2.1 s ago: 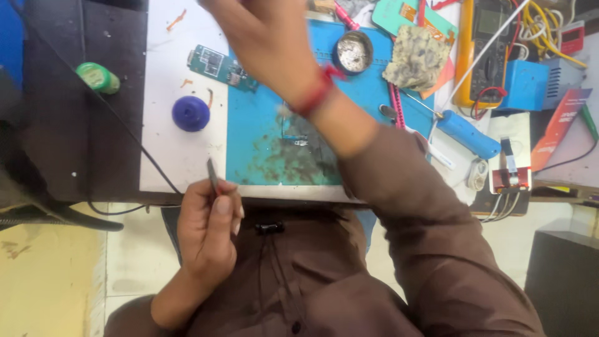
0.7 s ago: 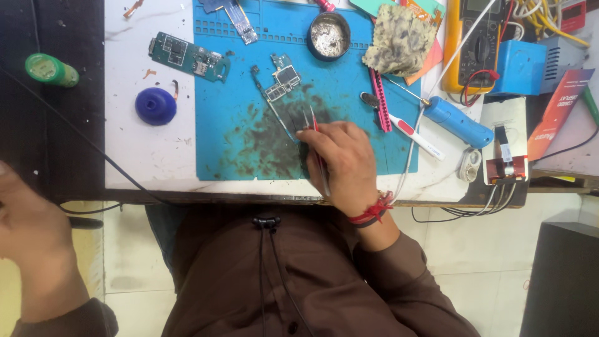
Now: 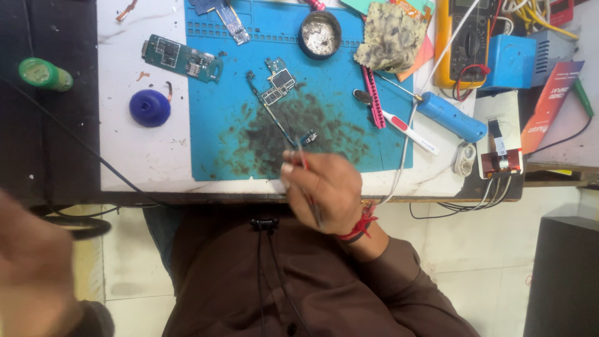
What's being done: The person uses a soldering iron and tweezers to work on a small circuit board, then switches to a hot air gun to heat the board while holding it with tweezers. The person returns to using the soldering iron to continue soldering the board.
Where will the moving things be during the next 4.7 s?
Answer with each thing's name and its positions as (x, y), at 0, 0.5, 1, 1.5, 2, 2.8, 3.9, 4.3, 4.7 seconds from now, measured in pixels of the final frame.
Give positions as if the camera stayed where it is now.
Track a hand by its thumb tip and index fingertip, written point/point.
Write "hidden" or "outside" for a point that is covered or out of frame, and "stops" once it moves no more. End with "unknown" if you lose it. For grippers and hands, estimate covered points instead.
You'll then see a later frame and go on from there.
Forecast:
red metal tweezers: (306, 178) (266, 152) (274, 177) (314, 138) (312, 156) (329, 149) (310, 137) stops
small circuit board with long thin arm: (274, 94) (274, 94) (274, 94) (280, 88) (276, 102) (264, 113) (270, 116) stops
black and yellow hot air gun: hidden (268, 143) (243, 156) (110, 118) (164, 166) (149, 152) (178, 63) stops
left hand: (67, 181)/(20, 168) (240, 220)/(224, 205) (214, 219)/(193, 153) (49, 193)/(66, 159) (177, 142)/(147, 127) (162, 112)/(156, 123) (168, 16)/(178, 49) (171, 12)/(180, 44) (170, 14)/(179, 43)
right hand: (290, 177)/(287, 168) (259, 164)/(250, 153) (254, 186)/(254, 174) (293, 138)/(300, 122) (303, 161)/(299, 148) (301, 157)/(314, 136) (299, 136)/(303, 129) stops

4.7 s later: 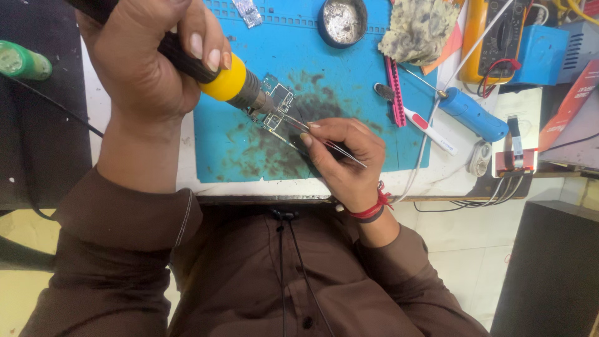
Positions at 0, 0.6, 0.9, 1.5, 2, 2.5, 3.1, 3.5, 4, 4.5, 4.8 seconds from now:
left hand: outside/(178, 32) outside/(181, 33) outside/(178, 40) outside/(181, 41) outside/(184, 40) outside/(179, 38) (184, 1)/(182, 37) stops

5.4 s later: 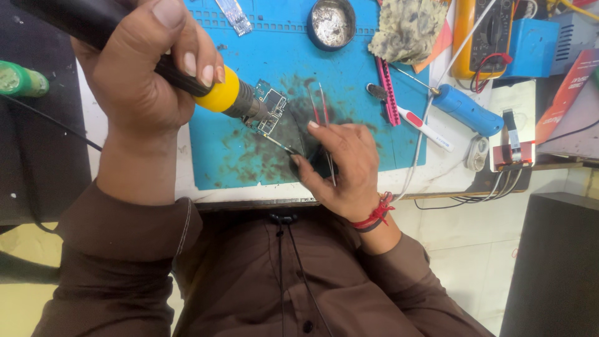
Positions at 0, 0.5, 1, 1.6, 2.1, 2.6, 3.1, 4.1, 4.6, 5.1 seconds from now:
red metal tweezers: (325, 129) (329, 140) (316, 143) (314, 145) (314, 145) (313, 145) (314, 145) (331, 132) (338, 126) (337, 126)
black and yellow hot air gun: (172, 70) (173, 71) (170, 71) (170, 71) (170, 71) (170, 71) (171, 71) (170, 70) (159, 63) (155, 62)
left hand: (164, 18)/(170, 51) (166, 18)/(173, 51) (162, 18)/(171, 55) (163, 17)/(171, 55) (163, 18)/(171, 55) (162, 18)/(172, 55) (162, 17)/(173, 53) (157, 18)/(169, 54) (114, 1)/(140, 45) outside/(121, 37)
right hand: (300, 157)/(313, 124) (322, 145)/(328, 124) (305, 145)/(312, 135) (304, 146)/(308, 137) (304, 146)/(307, 137) (303, 146)/(307, 137) (304, 146)/(307, 137) (322, 132)/(327, 123) (329, 125)/(333, 116) (328, 126)/(333, 116)

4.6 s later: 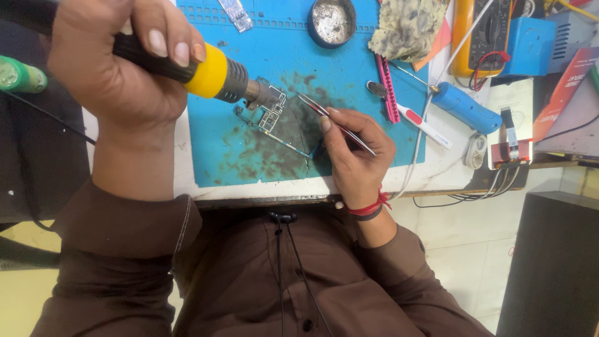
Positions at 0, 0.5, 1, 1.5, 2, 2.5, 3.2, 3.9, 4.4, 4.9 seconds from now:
red metal tweezers: (336, 124) (334, 123) (344, 120) (346, 117) (345, 122) (346, 124) (365, 121) (356, 101) stops
black and yellow hot air gun: (157, 59) (153, 59) (151, 59) (81, 128) hidden hidden hidden hidden hidden hidden
dark grey soldering iron: hidden hidden hidden hidden hidden hidden hidden hidden (325, 154) (389, 153)
left hand: outside/(138, 40) outside/(120, 32) outside/(108, 29) outside/(21, 102) outside outside (220, 162)/(206, 151) (29, 3)/outside (325, 210)/(347, 197) (346, 319)/(377, 284)
right hand: (327, 123)/(331, 113) (326, 123)/(331, 113) (336, 122)/(344, 112) (343, 121)/(351, 111) (341, 126)/(347, 116) (342, 128)/(346, 117) (358, 127)/(370, 112) (365, 120)/(379, 107) (329, 165)/(368, 147) (370, 126)/(379, 113)

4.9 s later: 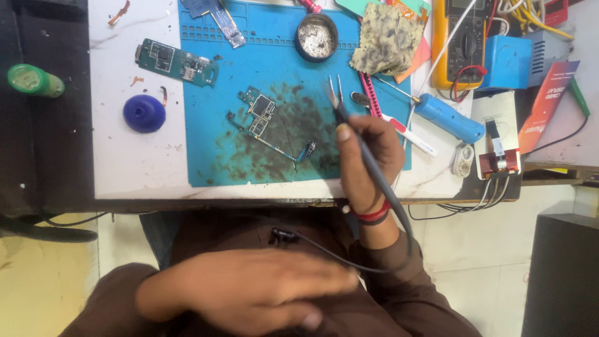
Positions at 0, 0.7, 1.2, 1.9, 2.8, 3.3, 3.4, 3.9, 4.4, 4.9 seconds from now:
dark grey soldering iron: (363, 154) (310, 167) (309, 167) (309, 166) (309, 170) (309, 169) (309, 169) (309, 170) (320, 150) (311, 163)
left hand: (312, 312)/(344, 278) (257, 146)/(251, 145) stops
right hand: (344, 128)/(353, 116) (280, 148)/(289, 142) (281, 149)/(286, 142) (280, 148)/(285, 141) (278, 148)/(286, 142) (278, 149)/(284, 142) (278, 149)/(284, 142) (279, 149)/(285, 142) (284, 138)/(293, 126) (278, 140)/(282, 136)

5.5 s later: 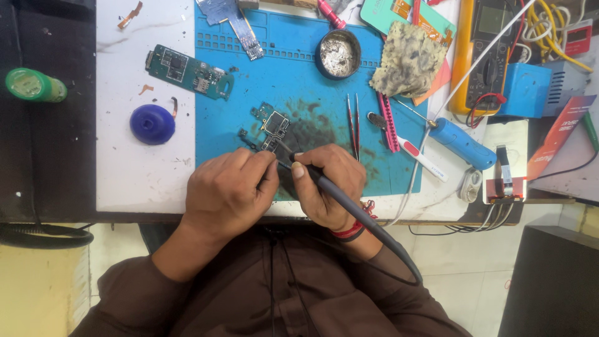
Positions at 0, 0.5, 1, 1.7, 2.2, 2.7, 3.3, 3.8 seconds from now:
left hand: (274, 164)/(269, 162) (274, 164)/(269, 162) (274, 164)/(269, 162) (274, 164)/(268, 162) (275, 164)/(269, 163) (275, 164)/(270, 161) (276, 164)/(270, 161) (276, 185)/(272, 179)
right hand: (297, 162)/(302, 159) (297, 162)/(302, 159) (297, 162)/(302, 159) (296, 162)/(301, 158) (297, 162)/(302, 159) (297, 161)/(302, 158) (298, 162)/(303, 159) (303, 165)/(319, 156)

